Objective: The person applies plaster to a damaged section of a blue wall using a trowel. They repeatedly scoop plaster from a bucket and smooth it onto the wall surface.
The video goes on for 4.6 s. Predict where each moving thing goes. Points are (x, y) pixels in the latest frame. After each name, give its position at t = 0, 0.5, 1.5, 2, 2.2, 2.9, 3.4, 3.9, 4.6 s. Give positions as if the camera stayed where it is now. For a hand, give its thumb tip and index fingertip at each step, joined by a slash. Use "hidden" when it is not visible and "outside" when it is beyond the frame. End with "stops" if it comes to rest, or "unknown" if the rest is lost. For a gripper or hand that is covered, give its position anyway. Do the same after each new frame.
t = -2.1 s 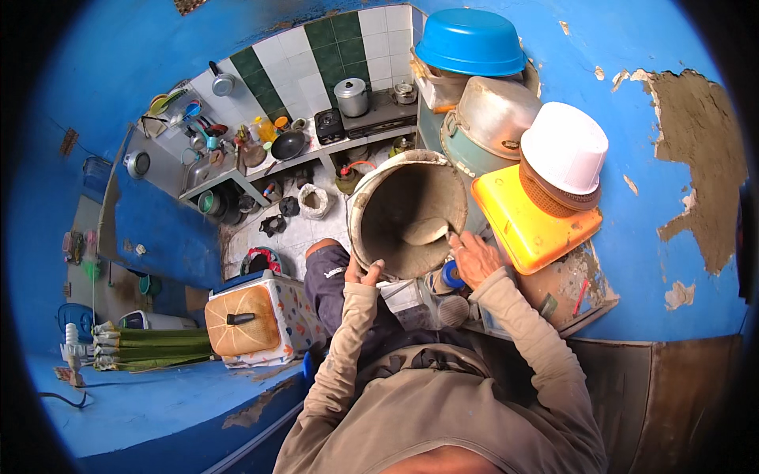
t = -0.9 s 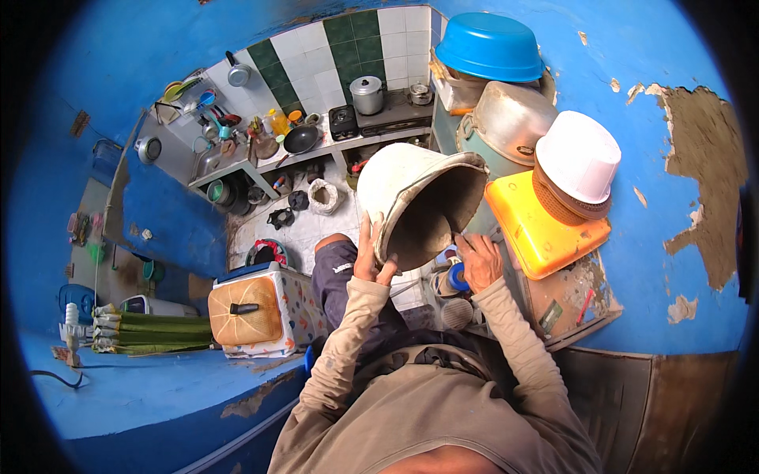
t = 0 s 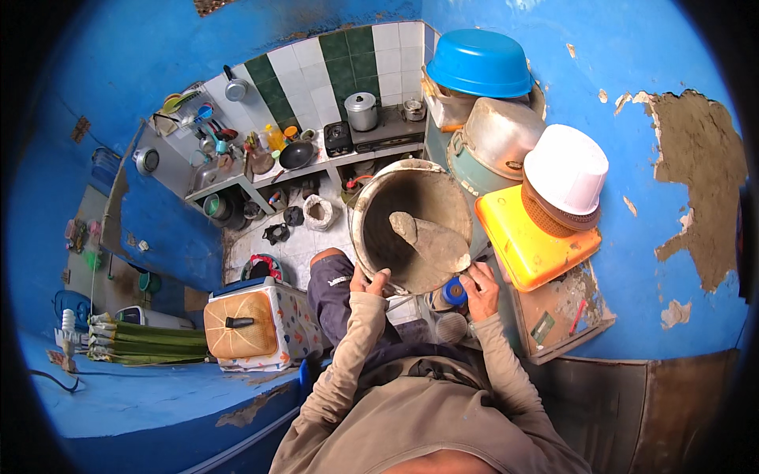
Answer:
white plaster bucket: (413, 225) (418, 226) (406, 234) (405, 237) (403, 237) (406, 240) (406, 241) (410, 243) (408, 248)
wooden-handled trowel: (441, 246) (452, 243) (669, 188) (683, 158) (691, 153) (707, 154) (716, 153) (699, 171) (708, 155)
right hand: (465, 278)/(467, 266) (473, 275)/(476, 264) (666, 238)/(672, 228) (687, 192)/(688, 186) (696, 177)/(691, 178) (717, 175)/(712, 180) (730, 182)/(724, 181) (700, 195)/(698, 209) (711, 166)/(711, 179)

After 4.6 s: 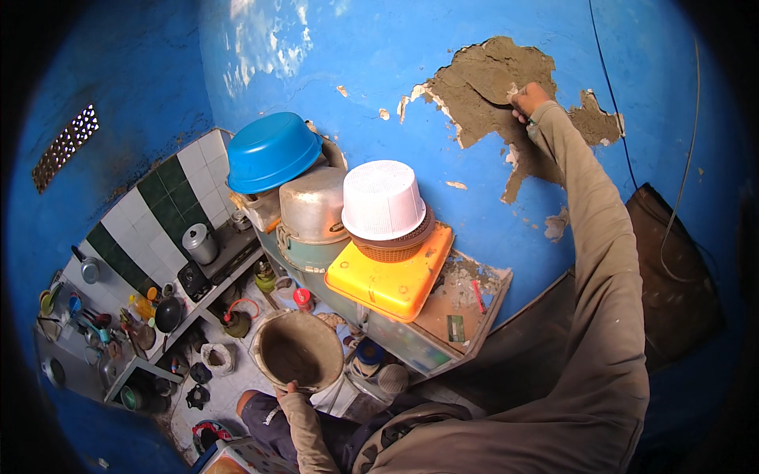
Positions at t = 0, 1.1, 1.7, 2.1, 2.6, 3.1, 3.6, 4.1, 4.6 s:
white plaster bucket: (299, 351) (299, 349) (284, 343) (286, 335) (278, 332) (274, 337) (282, 337) (284, 326) (287, 322)
wooden-handled trowel: (499, 90) (498, 109) (458, 236) (295, 344) (307, 326) (312, 341) (306, 348) (340, 318) (440, 210)
left hand: (295, 384)/(282, 371) (294, 382)/(281, 370) (286, 386)/(276, 376) (290, 388)/(274, 376) (293, 383)/(265, 372) (290, 391)/(258, 368) (288, 391)/(265, 379) (288, 381)/(271, 371) (286, 377)/(267, 365)
right hand: (507, 96)/(513, 106) (505, 130)/(504, 136) (487, 270)/(478, 258) (335, 343)/(322, 331) (341, 339)/(330, 324) (341, 347)/(327, 341) (342, 362)/(337, 349) (375, 336)/(371, 319) (467, 247)/(464, 229)

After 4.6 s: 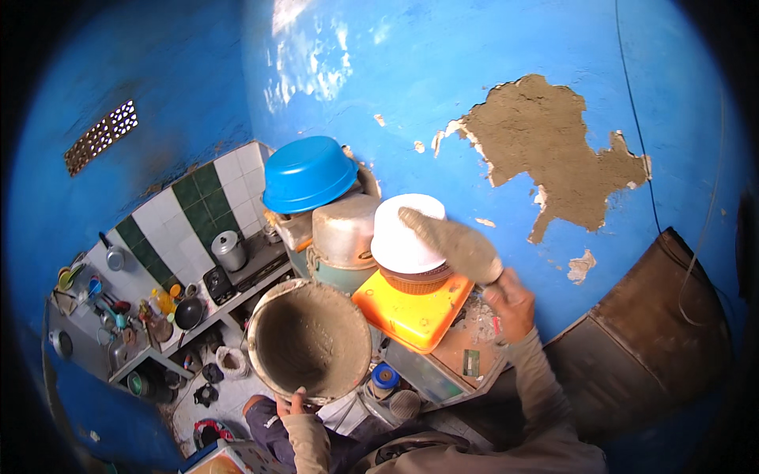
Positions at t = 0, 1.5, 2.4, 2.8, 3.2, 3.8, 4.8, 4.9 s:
white plaster bucket: (310, 340) (311, 363) (314, 363) (308, 364) (310, 367) (310, 367) (317, 361) (318, 360)
wooden-handled trowel: (467, 251) (562, 144) (548, 124) (570, 151) (549, 112) (574, 114) (572, 170) (561, 163)
right hand: (489, 289)/(488, 271) (579, 166)/(580, 168) (560, 149)/(559, 141) (573, 173)/(575, 164) (567, 129)/(565, 124) (595, 128)/(596, 127) (570, 197)/(570, 191) (555, 190)/(555, 184)

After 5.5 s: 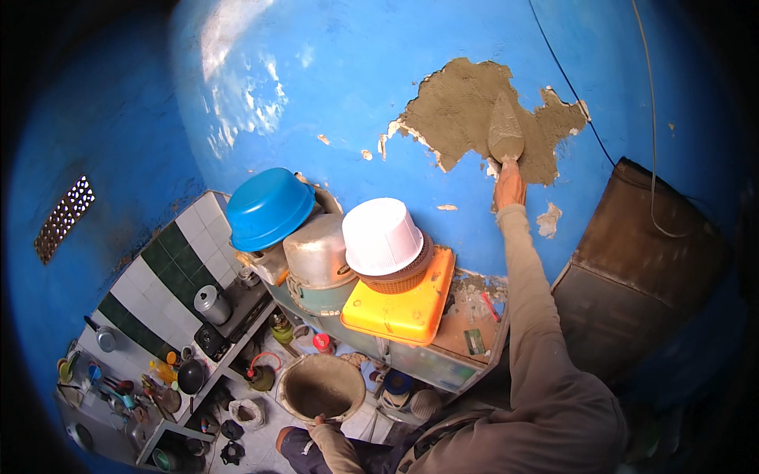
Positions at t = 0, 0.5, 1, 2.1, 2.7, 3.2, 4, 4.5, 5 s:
wooden-handled trowel: (505, 136) (467, 90) (496, 131) (469, 113) (467, 115) (479, 167) (379, 394) (370, 392) (402, 396)
left hand: (321, 416)/(310, 412) (323, 417)/(311, 413) (321, 418)/(310, 413) (331, 414)/(320, 408) (333, 418)/(321, 412) (335, 416)/(327, 410) (321, 426)/(313, 422) (317, 431)/(312, 431) (315, 433)/(310, 431)
right hand: (505, 161)/(504, 156) (473, 115)/(473, 114) (495, 156)/(497, 151) (481, 136)/(481, 133) (484, 133)/(485, 133) (497, 183)/(498, 175) (422, 399)/(415, 388) (417, 399)/(412, 391) (439, 405)/(434, 396)

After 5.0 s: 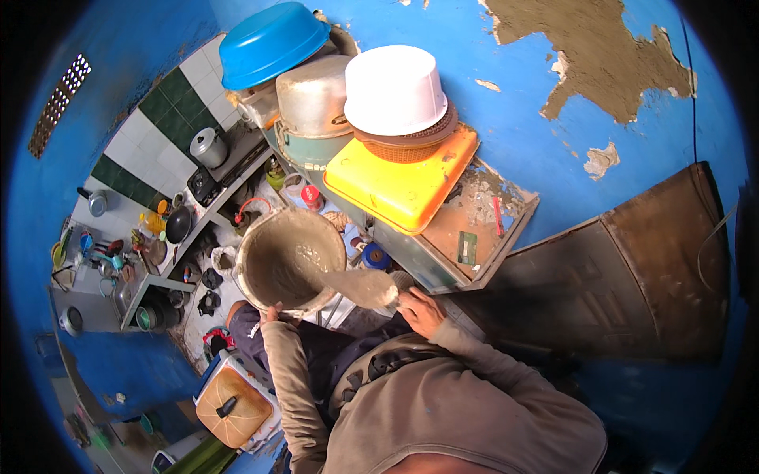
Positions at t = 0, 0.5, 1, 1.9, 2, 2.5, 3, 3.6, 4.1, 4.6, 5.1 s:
white plaster bucket: (291, 261) (303, 268) (315, 285) (313, 285) (314, 285) (311, 288) (311, 288) (325, 286) (351, 288) (338, 292) (342, 289)
wooden-handled trowel: (369, 288) (485, 269) (379, 257) stops
red utility knife: (498, 216) (498, 216) (493, 203) (479, 245) stops
left hand: (273, 303)/(269, 298) (285, 309)/(278, 298) (296, 326)/(292, 316) (293, 328)/(288, 317) (294, 328)/(291, 317) (295, 330)/(290, 318) (296, 331)/(290, 322) (306, 327)/(301, 318) (328, 329)/(324, 318) (317, 331)/(310, 318) (321, 328)/(315, 316)
right hand: (406, 310)/(405, 298) (445, 289)/(444, 280) (474, 216)/(473, 210) (506, 199)/(506, 197) (508, 196)/(510, 191) (502, 191)/(496, 174) (502, 187)/(496, 181) (503, 185)/(502, 181) (401, 272)/(394, 266) (502, 192)/(506, 190) (499, 189)/(498, 187)

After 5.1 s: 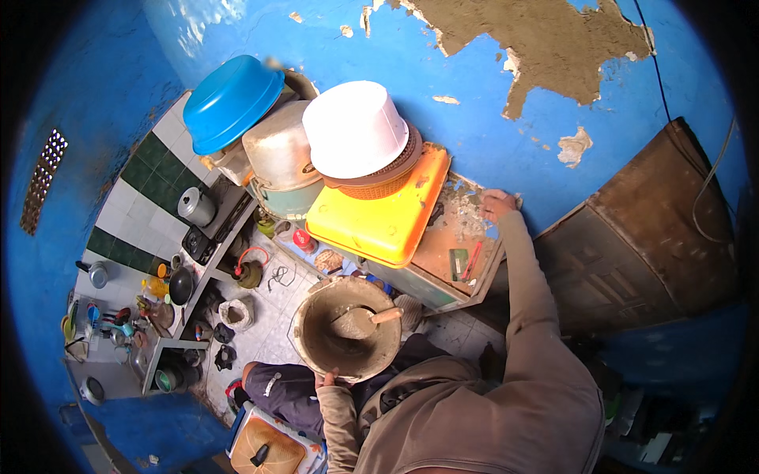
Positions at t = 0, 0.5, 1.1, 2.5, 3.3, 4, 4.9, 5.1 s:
white plaster bucket: (346, 328) (344, 330) (337, 334) (338, 327) (324, 324) (322, 323) (319, 314) (316, 315)
wooden-handled trowel: (359, 322) (359, 322) (359, 322) (323, 336) (312, 348) (317, 348) (300, 316) (310, 337)
left hand: (333, 370)/(326, 359) (331, 372)/(323, 361) (329, 374)/(319, 362) (334, 368)/(325, 357) (325, 367)/(315, 356) (326, 365)/(311, 353) (328, 359)/(303, 350) (327, 359)/(303, 349)
right hand: (480, 199)/(479, 197) (421, 253)/(414, 250) (479, 202)/(476, 198) (370, 312)/(371, 306) (380, 311)/(360, 301) (386, 312)/(362, 304) (365, 315)/(352, 297) (367, 321)/(355, 305)

